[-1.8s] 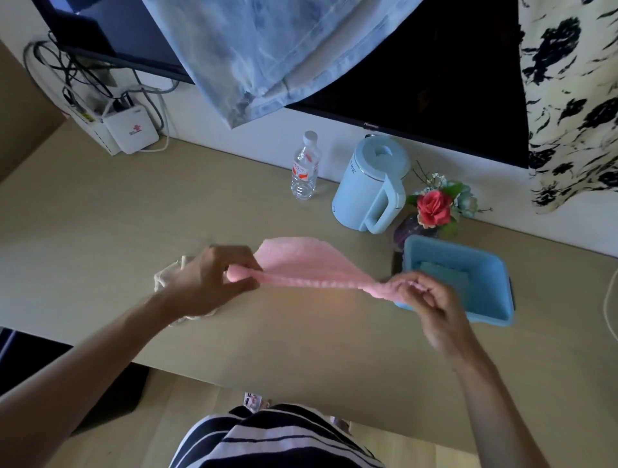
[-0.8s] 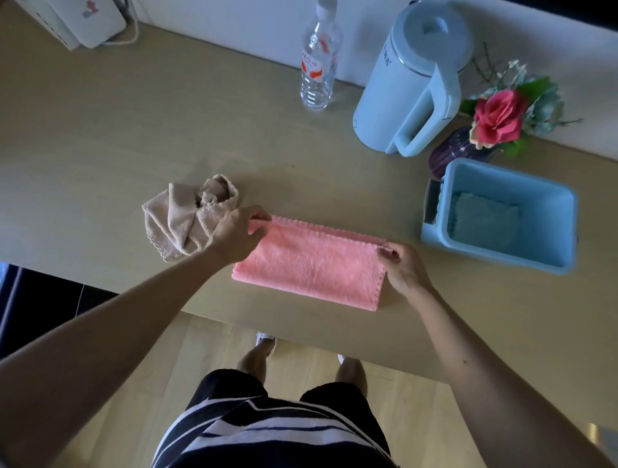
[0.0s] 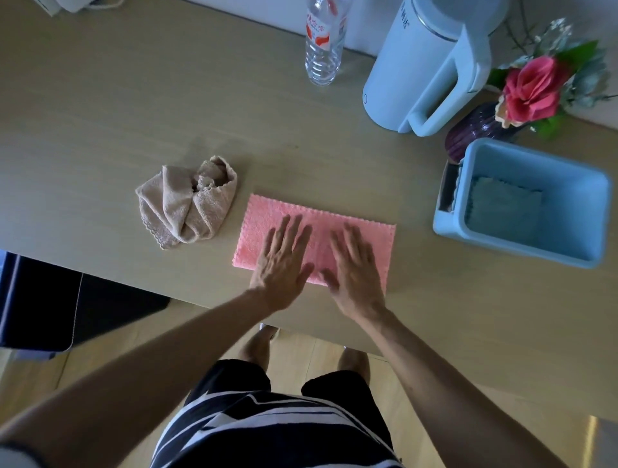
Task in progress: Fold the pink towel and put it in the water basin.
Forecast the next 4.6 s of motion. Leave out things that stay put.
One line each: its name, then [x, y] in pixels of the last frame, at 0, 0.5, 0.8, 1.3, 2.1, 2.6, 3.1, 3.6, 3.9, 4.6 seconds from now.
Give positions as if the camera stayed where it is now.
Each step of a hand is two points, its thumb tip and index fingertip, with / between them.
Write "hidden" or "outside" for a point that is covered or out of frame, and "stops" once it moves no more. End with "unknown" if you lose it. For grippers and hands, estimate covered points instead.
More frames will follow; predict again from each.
pink towel: [317, 242] [323, 242] [324, 249] [324, 236] [329, 240] [333, 240] [329, 240] [336, 241] [403, 165] [522, 201]
left hand: [310, 262]/[305, 227] [307, 256]/[312, 212] [301, 239]/[324, 218] [297, 288]/[299, 282] [306, 241]/[295, 222] [307, 242]/[315, 215] [323, 247]/[313, 206] [331, 232]/[331, 227] [426, 178]/[408, 142] [530, 202]/[545, 176]
right hand: [320, 269]/[336, 230] [341, 307]/[358, 266] [329, 321]/[314, 284] [320, 280]/[325, 278] [362, 227]/[361, 239] [351, 226]/[366, 212] [322, 253]/[344, 220] [358, 250]/[388, 203] [455, 176]/[523, 137] [617, 211]/[592, 188]

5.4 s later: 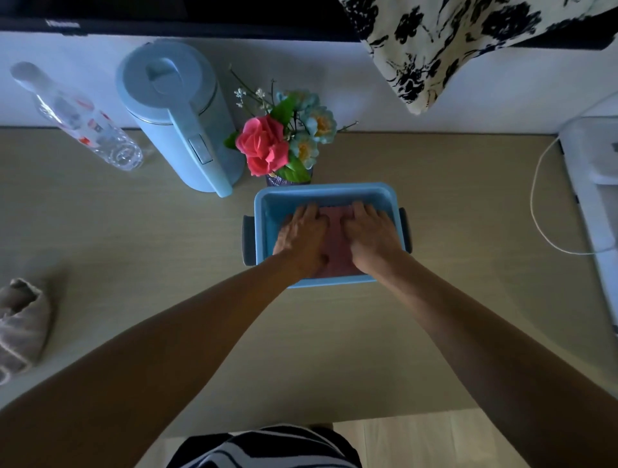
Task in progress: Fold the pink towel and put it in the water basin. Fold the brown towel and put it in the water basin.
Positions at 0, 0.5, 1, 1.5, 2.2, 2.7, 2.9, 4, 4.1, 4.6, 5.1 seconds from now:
pink towel: [336, 241] [335, 239] [356, 229] stops
light brown towel: [19, 328] [19, 328] [19, 328] [19, 328] outside outside outside [63, 275] [90, 286] [156, 345] [167, 332]
left hand: [324, 259]/[322, 227] [328, 263]/[323, 226] [157, 266]/[149, 246] [33, 350]/[38, 335] outside outside outside outside outside [41, 379]/[49, 370] [67, 323]/[69, 326]
right hand: [355, 236]/[347, 222] [353, 241]/[347, 222] [236, 229]/[267, 195] [35, 311]/[70, 261] [22, 351]/[27, 309] outside outside [100, 309]/[95, 299] [144, 335]/[143, 330] [198, 354]/[202, 367] [208, 307]/[208, 315]

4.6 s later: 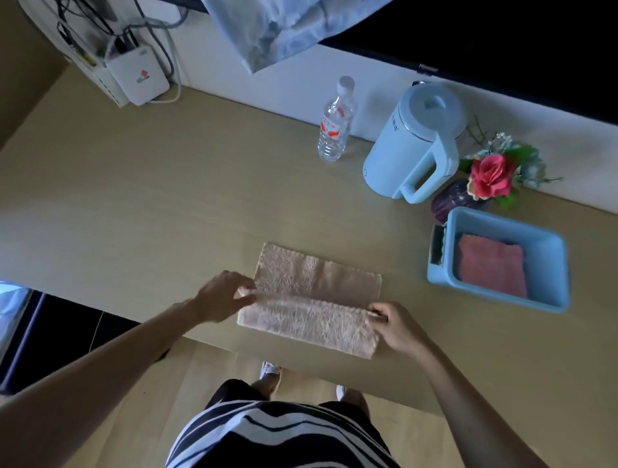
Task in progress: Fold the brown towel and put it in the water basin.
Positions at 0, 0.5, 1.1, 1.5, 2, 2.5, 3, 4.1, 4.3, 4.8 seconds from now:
light brown towel: [313, 301] [317, 293] [318, 287] [322, 288] [317, 293] [314, 290] [321, 292] [321, 282] stops
left hand: [258, 293]/[256, 289] [271, 259]/[269, 263] [305, 291]/[303, 269] [320, 306]/[306, 269] [304, 296]/[320, 270] [290, 377]/[308, 321] [309, 325]/[304, 323] [295, 283]/[292, 277] [296, 279]/[295, 259] [316, 297]/[309, 256]
right hand: [366, 318]/[374, 329] [374, 284]/[375, 290] [334, 301]/[345, 270] [340, 322]/[355, 290] [328, 360]/[323, 333] [342, 341]/[334, 329] [332, 334]/[331, 320] [341, 263]/[350, 270] [346, 261]/[358, 251] [319, 293]/[337, 264]

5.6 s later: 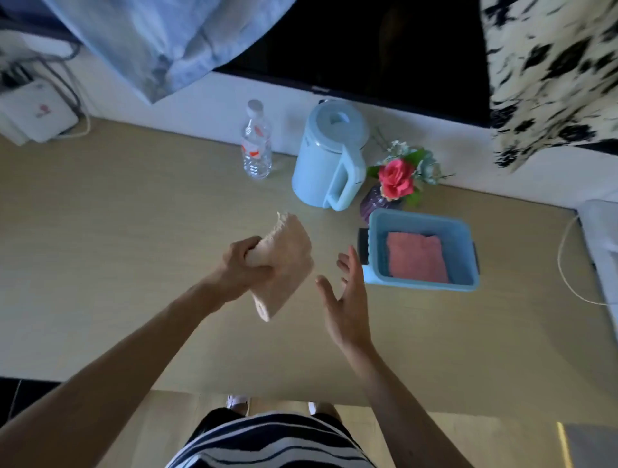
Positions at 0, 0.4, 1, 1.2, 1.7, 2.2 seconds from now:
light brown towel: [281, 263] [383, 244] [432, 249] [426, 252] [418, 254] [414, 258]
left hand: [274, 273]/[266, 262] [374, 247]/[347, 209] [420, 261]/[417, 235] [417, 266]/[415, 241] [410, 268]/[406, 244] [408, 277]/[408, 244]
right hand: [319, 274]/[349, 246] [403, 261]/[439, 219] [453, 257]/[444, 245] [445, 254]/[439, 242] [441, 255]/[435, 238] [427, 258]/[422, 241]

